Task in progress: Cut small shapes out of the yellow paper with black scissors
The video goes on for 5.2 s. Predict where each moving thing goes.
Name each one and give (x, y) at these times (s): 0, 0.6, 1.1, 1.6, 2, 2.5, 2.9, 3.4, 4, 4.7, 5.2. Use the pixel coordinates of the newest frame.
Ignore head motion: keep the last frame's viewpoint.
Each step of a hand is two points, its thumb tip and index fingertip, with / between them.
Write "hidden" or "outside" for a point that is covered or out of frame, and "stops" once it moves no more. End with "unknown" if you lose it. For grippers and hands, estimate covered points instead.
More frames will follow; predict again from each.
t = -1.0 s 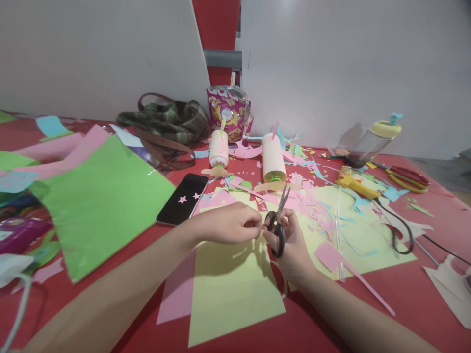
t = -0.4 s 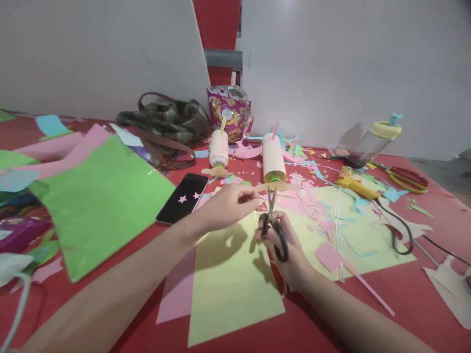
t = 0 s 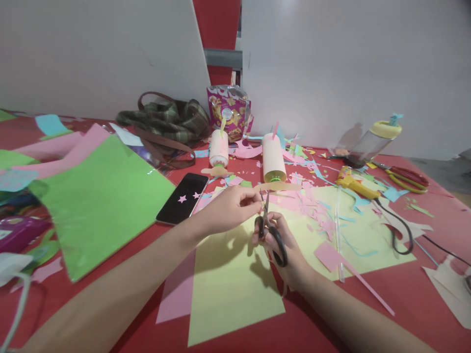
black scissors: (267, 227) (269, 227) (266, 227) (263, 229) (266, 226) (274, 222) (277, 221) (276, 220) (267, 228) stops
tiny yellow paper cutout: (263, 204) (265, 203) (263, 203) (256, 206) (256, 207) (261, 231) (262, 226) (262, 225) (262, 205) (264, 203) (265, 203)
left hand: (261, 204)/(256, 214) (262, 205)/(259, 215) (261, 206)/(256, 215) (254, 210)/(247, 219) (254, 211)/(245, 219) (253, 237)/(247, 243) (256, 231)/(252, 238) (258, 226)/(254, 234) (262, 205)/(259, 215) (264, 206)/(259, 215) (265, 206)/(258, 216)

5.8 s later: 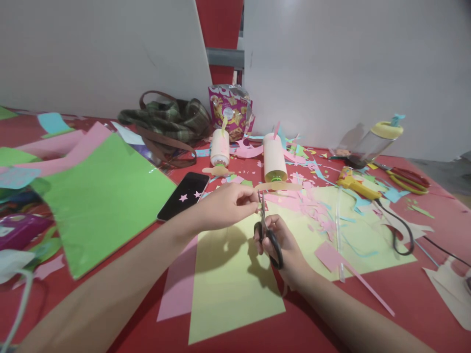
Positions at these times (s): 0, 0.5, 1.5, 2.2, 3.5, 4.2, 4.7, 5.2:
black scissors: (265, 229) (261, 232) (278, 218) (281, 217) (287, 211) (286, 210) (287, 211) (292, 205)
yellow paper scrap with cut-out holes: hidden hidden hidden hidden (269, 212) (261, 218) (265, 222) (272, 211)
tiny yellow paper cutout: (261, 205) (251, 206) (258, 222) hidden hidden hidden hidden hidden
left hand: (258, 207)/(253, 215) (250, 210)/(247, 217) (254, 225)/(252, 231) (247, 224)/(244, 233) (261, 212)/(262, 216) (258, 198)/(257, 200) (263, 209)/(267, 212) (274, 220)/(269, 209)
right hand: (264, 238)/(269, 231) (256, 244)/(265, 233) (264, 227)/(279, 219) (268, 225)/(282, 218) (274, 219)/(289, 214) (274, 220)/(288, 215) (275, 219)/(288, 214) (281, 214)/(295, 208)

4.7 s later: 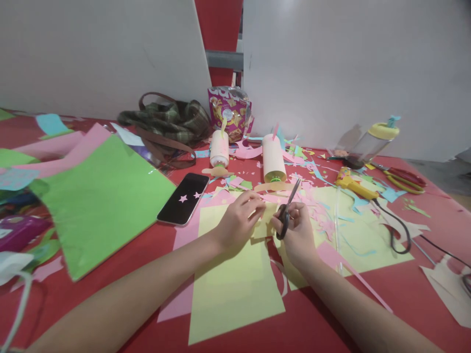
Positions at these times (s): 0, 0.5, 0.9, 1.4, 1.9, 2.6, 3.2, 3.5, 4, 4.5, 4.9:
black scissors: (286, 211) (291, 205) (287, 208) (285, 210) (282, 211) (280, 213) (286, 212) (286, 211) (283, 211) (276, 211) (263, 220)
yellow paper scrap with cut-out holes: (265, 222) (271, 211) (271, 212) (264, 200) (266, 201) (267, 206) (266, 202) (266, 200) (264, 203) (246, 187) (239, 184)
left hand: (263, 209)/(266, 212) (273, 220)/(269, 209) (275, 231)/(268, 233) (268, 212)/(261, 212) (270, 218)/(266, 217) (271, 220)/(263, 221) (268, 217)/(261, 215) (266, 217)/(261, 218) (266, 220)/(256, 238) (254, 199)/(246, 216) (249, 194)/(241, 213)
right hand: (274, 219)/(288, 214) (280, 214)/(294, 208) (278, 219)/(292, 210) (274, 218)/(287, 210) (273, 220)/(284, 213) (273, 222)/(284, 214) (274, 220)/(289, 209) (273, 219)/(289, 210) (270, 222)/(285, 211) (273, 215)/(276, 215) (267, 234)/(265, 224)

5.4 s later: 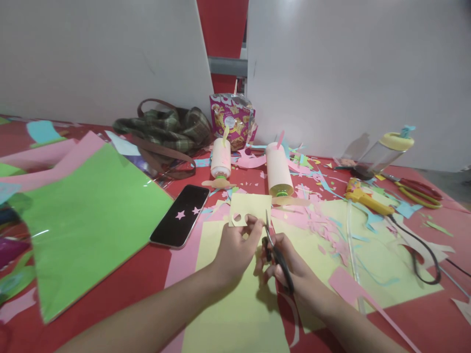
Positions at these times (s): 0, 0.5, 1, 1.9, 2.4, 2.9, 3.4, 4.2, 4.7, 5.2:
yellow paper scrap with cut-out holes: (251, 207) (248, 208) (249, 206) (260, 204) (262, 205) (262, 203) (263, 202) (264, 207) (261, 209) hidden
left hand: (262, 223)/(259, 237) (261, 223)/(253, 245) (261, 222)/(251, 246) (270, 223)/(261, 238) (269, 225)/(265, 238) (267, 224)/(258, 241) (268, 224)/(255, 238) (260, 228)/(250, 239) stops
right hand: (275, 267)/(271, 253) (272, 256)/(271, 256) (271, 256)/(273, 256) (289, 260)/(279, 251) (288, 259)/(282, 253) (286, 259)/(282, 253) (283, 263)/(282, 256) (282, 276)/(279, 259) (278, 277)/(278, 260) (270, 264)/(282, 257)

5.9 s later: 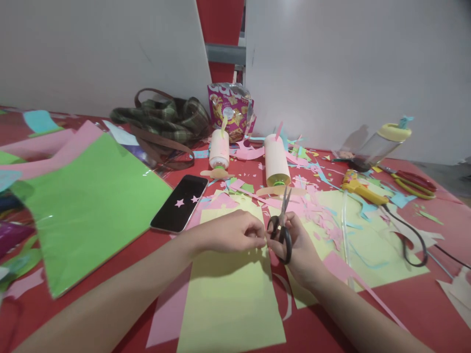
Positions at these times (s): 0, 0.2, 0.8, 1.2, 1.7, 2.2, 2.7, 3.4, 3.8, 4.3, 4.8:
black scissors: (281, 227) (280, 227) (285, 223) (285, 223) (272, 231) stops
tiny yellow paper cutout: (266, 238) (266, 238) (270, 234) (270, 231) (263, 204) (265, 208) (266, 210) (267, 210) (267, 210) (267, 207) (265, 204)
left hand: (266, 246)/(258, 253) (265, 244)/(257, 251) (267, 234)/(261, 243) (268, 233)/(261, 243) (263, 204)/(260, 215) (263, 211)/(264, 222) (268, 211)/(266, 223) (268, 211)/(264, 225) (269, 210)/(265, 224) (267, 209)/(264, 221) (265, 207)/(260, 220)
right hand: (267, 242)/(283, 228) (266, 246)/(283, 229) (272, 236)/(287, 226) (271, 233)/(285, 224) (271, 253)/(276, 234) (280, 250)/(275, 232) (285, 250)/(276, 233) (285, 246)/(276, 233) (285, 246)/(278, 234) (283, 243)/(278, 234) (279, 244)/(279, 235)

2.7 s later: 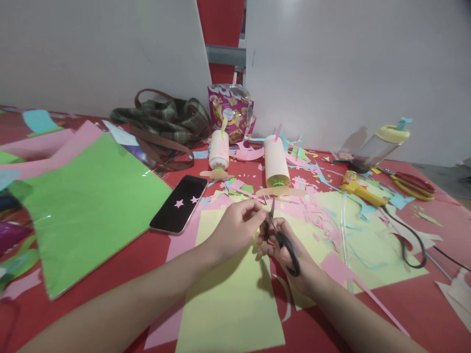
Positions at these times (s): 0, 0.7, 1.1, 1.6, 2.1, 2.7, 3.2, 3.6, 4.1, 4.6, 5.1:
black scissors: (274, 233) (273, 233) (274, 232) (273, 231) (273, 232) (269, 234) (268, 236) (275, 229) (281, 228) (280, 228) (283, 226)
tiny yellow paper cutout: (266, 211) (266, 211) (267, 211) (267, 208) (265, 205) (259, 207) (256, 208) (262, 224) (268, 242) (268, 238) (269, 236)
left hand: (267, 212)/(265, 224) (268, 212)/(264, 226) (269, 211)/(264, 225) (267, 210)/(263, 222) (264, 208)/(259, 221) (260, 210)/(256, 220) (255, 211)/(249, 221) (260, 226)/(250, 236) (266, 245)/(255, 256) (265, 240)/(259, 253) (263, 235)/(260, 247)
right hand: (284, 251)/(275, 234) (284, 247)/(276, 234) (284, 247)/(277, 235) (282, 244)/(278, 235) (278, 245)/(278, 236) (275, 250)/(276, 237) (265, 251)/(276, 237) (271, 242)/(283, 230) (269, 241)/(285, 229) (268, 242)/(283, 230) (270, 238)/(286, 229)

